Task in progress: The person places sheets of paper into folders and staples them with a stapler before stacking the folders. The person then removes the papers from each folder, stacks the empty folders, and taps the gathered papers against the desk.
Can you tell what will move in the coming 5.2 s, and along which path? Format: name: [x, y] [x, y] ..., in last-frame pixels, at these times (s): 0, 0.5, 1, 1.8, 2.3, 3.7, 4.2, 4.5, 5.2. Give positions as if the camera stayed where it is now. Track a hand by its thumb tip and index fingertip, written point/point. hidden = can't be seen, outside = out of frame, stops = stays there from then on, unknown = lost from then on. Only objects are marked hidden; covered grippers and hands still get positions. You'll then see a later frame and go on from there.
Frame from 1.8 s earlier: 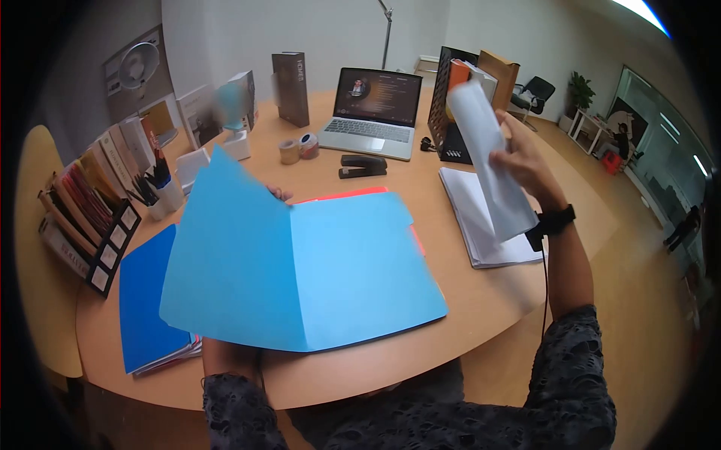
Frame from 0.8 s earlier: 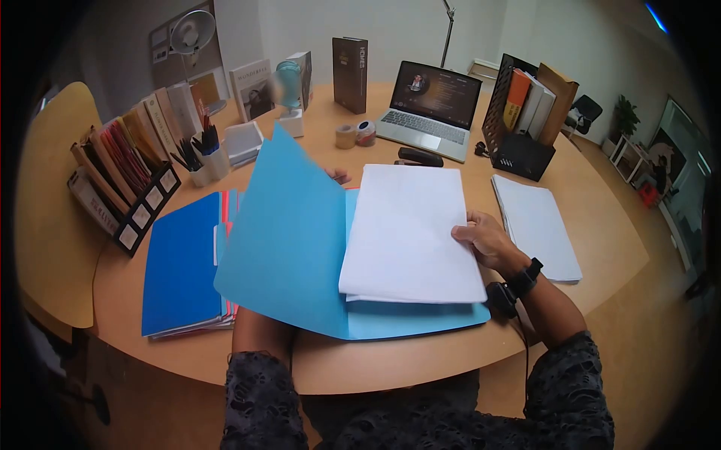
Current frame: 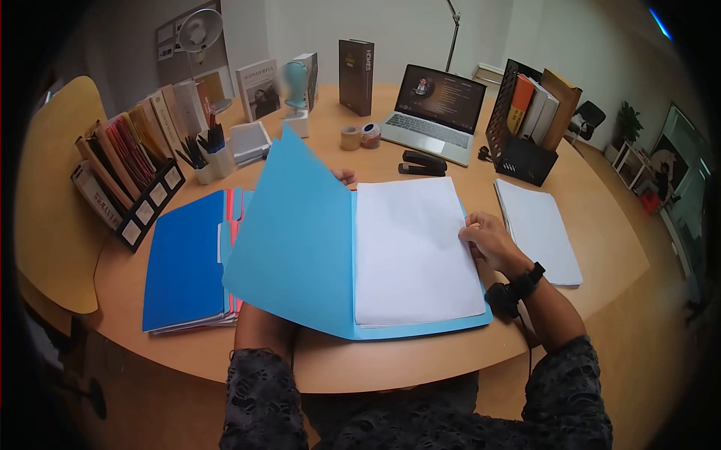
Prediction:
blue folder: [346, 261] [347, 262] [343, 262] [348, 263] [348, 263] [355, 251] [358, 243] [359, 238] [383, 216]
black stapler: [422, 164] [422, 164] [422, 164] [422, 164] [422, 164] [422, 164] [417, 158] [403, 163] [394, 179]
white paper sheets: [415, 252] [418, 254] [411, 255] [419, 256] [418, 258] [416, 263] [428, 257] stops
left hand: [340, 154]/[344, 159] [345, 162]/[349, 168] [345, 170]/[349, 176] [344, 177]/[347, 182] [343, 176]/[346, 180] [353, 168]/[354, 171] unknown
right hand: [460, 230]/[466, 227] [462, 229]/[467, 226] [455, 234]/[455, 227] [457, 224]/[459, 224] [455, 226]/[457, 223] [453, 213]/[461, 216] [423, 160]/[418, 149] [416, 166]/[407, 157] [402, 185]/[387, 179]

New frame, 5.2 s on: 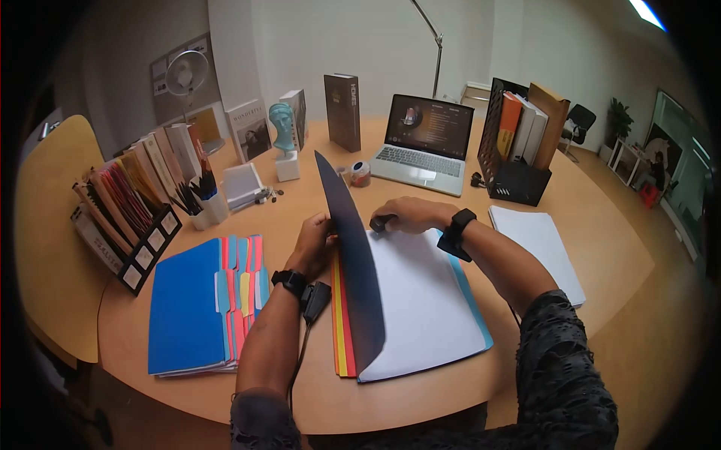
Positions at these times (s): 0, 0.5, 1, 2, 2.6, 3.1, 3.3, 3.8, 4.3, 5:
blue folder: [360, 281] [356, 292] [383, 275] [441, 303] [174, 293] [190, 328] stops
red folder: [348, 337] [348, 337] [348, 337] [348, 337] [348, 337] [348, 337] [348, 337] [403, 286] [344, 307] [349, 307]
black stapler: [383, 223] [380, 231] [419, 202] stops
left hand: [337, 219]/[344, 223] [336, 222]/[345, 225] [341, 221]/[344, 216] [361, 250]/[367, 243] [133, 285]/[136, 273] [268, 268]/[268, 242] [363, 274]/[364, 239] [365, 250]/[359, 220] [353, 245]/[361, 220] [372, 251]/[380, 230]
right hand: [392, 226]/[377, 221] [390, 233]/[378, 226] [449, 197]/[442, 177] [473, 226]/[466, 229] [471, 231]/[464, 238] [470, 231]/[465, 243] [470, 232]/[462, 242] [465, 215]/[449, 221] [405, 278]/[399, 266] [504, 280]/[516, 254]

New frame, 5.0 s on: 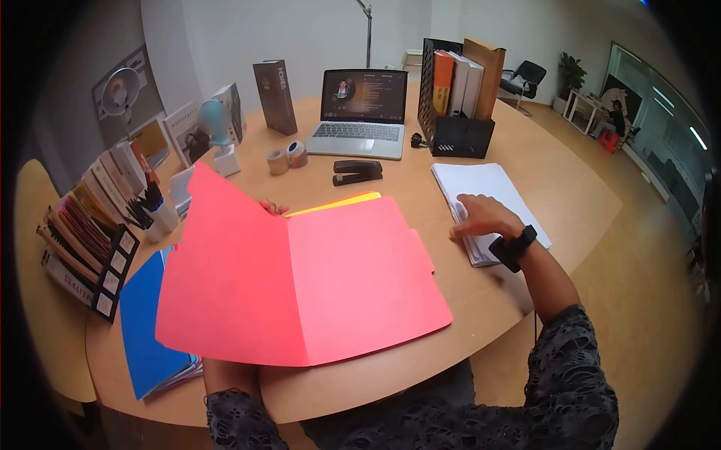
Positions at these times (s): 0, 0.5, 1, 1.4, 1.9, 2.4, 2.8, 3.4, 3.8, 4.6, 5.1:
black stapler: [357, 172] [357, 172] [357, 172] [357, 172] [357, 172] [357, 172] [357, 172] [357, 172] [357, 172] [343, 171] [332, 188]
white paper sheets: hidden [484, 206] [489, 198] [385, 153] [358, 254] [363, 264] [360, 269] [360, 271] [361, 274] stops
left hand: [307, 226]/[313, 204] [310, 215]/[318, 197] [304, 209]/[314, 194] [290, 216]/[299, 203] [269, 210]/[280, 199] [269, 206]/[275, 209] [269, 202]/[286, 203] [271, 204]/[285, 205] [270, 204]/[282, 206] [271, 204]/[285, 203] [268, 201]/[285, 199]
right hand: [455, 235]/[465, 207] [472, 219]/[473, 205] [492, 189]/[489, 185] [454, 155]/[440, 151] [409, 240]/[398, 234] [402, 235]/[394, 228] [400, 231]/[404, 238] [404, 236]/[418, 248] [409, 241]/[417, 251] [345, 168]/[343, 161] [338, 189]/[326, 183]

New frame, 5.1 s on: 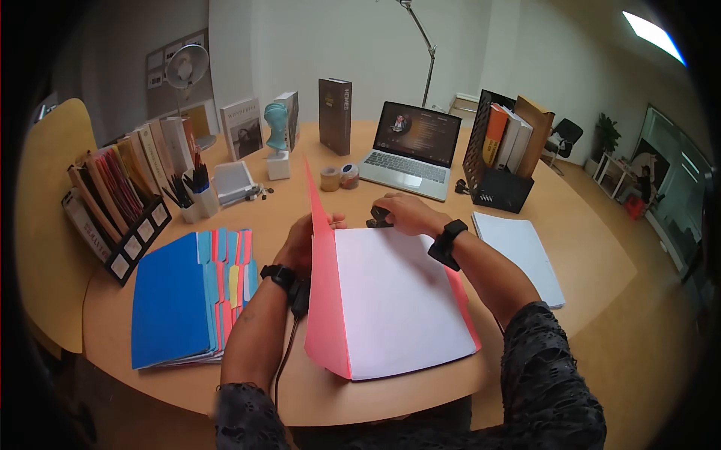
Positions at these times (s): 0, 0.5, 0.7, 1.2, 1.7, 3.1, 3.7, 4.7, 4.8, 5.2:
red folder: [333, 301] [341, 295] [339, 296] [350, 292] [403, 280] [167, 273] [188, 305] stops
yellow folder: hidden [331, 319] [331, 319] [331, 319] [331, 319] [331, 319] [331, 319] [379, 279] [360, 287] [324, 300]
black stapler: [383, 216] [379, 224] [379, 227] [377, 233] hidden [409, 206] stops
left hand: [326, 215]/[340, 216] [326, 215]/[339, 221] [325, 216]/[339, 222] [328, 218]/[342, 225] [336, 222]/[340, 221] [128, 266]/[136, 258] [251, 261]/[250, 241] [330, 232]/[328, 209] [337, 227]/[339, 206] [315, 214]/[318, 214]
right hand: [390, 218]/[380, 210] [389, 228]/[374, 222] [391, 231]/[374, 227] [391, 232]/[377, 228] [415, 199]/[409, 186] [465, 233]/[458, 238] [461, 236]/[452, 242] [414, 219]/[405, 219] [399, 195]/[386, 208] [469, 236]/[475, 232]

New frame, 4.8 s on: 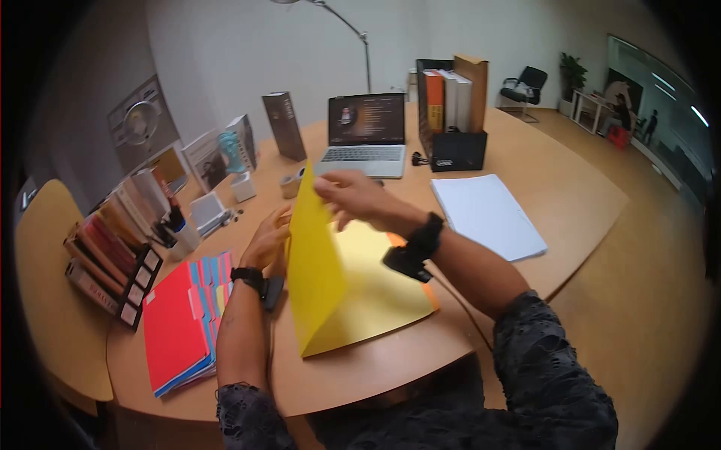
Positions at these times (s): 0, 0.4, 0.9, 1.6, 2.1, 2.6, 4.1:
yellow folder: [315, 276] [294, 296] [299, 298] stops
white paper sheets: hidden hidden hidden hidden [474, 209] [465, 213] [351, 279]
left hand: [294, 228]/[294, 209] [270, 222]/[273, 221] [274, 235]/[280, 232] [284, 236]/[291, 235] [293, 233]/[301, 232] [303, 226]/[311, 227] [279, 223]/[291, 225]
right hand: [319, 186]/[316, 200] [417, 204]/[425, 198] [451, 237]/[463, 214] [459, 229]/[463, 213] [464, 231]/[463, 214] [469, 216]/[457, 205] [385, 248]/[392, 244]

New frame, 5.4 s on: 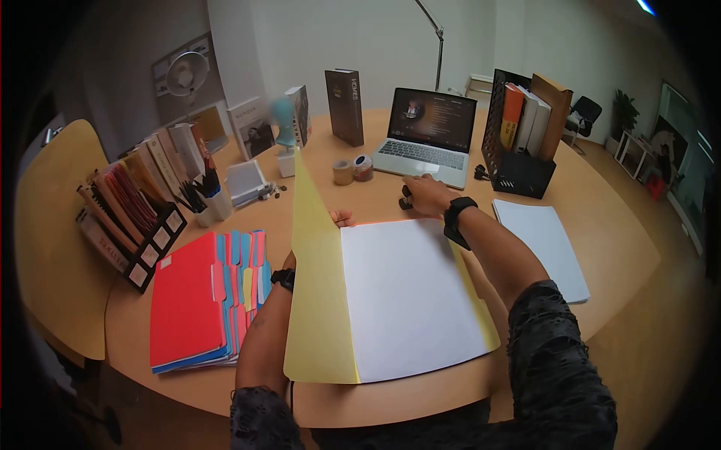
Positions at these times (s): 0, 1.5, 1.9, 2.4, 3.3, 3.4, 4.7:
yellow folder: [339, 301] [340, 303] [398, 282] [407, 301] [178, 292] [176, 300] [187, 308]
orange folder: [403, 224] [403, 224] [403, 224] [403, 224] [403, 224] [403, 224] [397, 285]
black stapler: [409, 197] [388, 227] [402, 218] [423, 204] stops
left hand: [336, 215]/[348, 217] [339, 218]/[351, 219] [343, 218]/[350, 216] [349, 219]/[356, 214] [136, 254]/[142, 256] [134, 265]/[140, 268] [354, 234]/[360, 219]
right hand: [412, 196]/[410, 189] [401, 227]/[392, 223] [409, 196]/[406, 192] [462, 225]/[454, 238] [457, 240]/[454, 248] [455, 241]/[452, 249] [469, 206]/[450, 213]

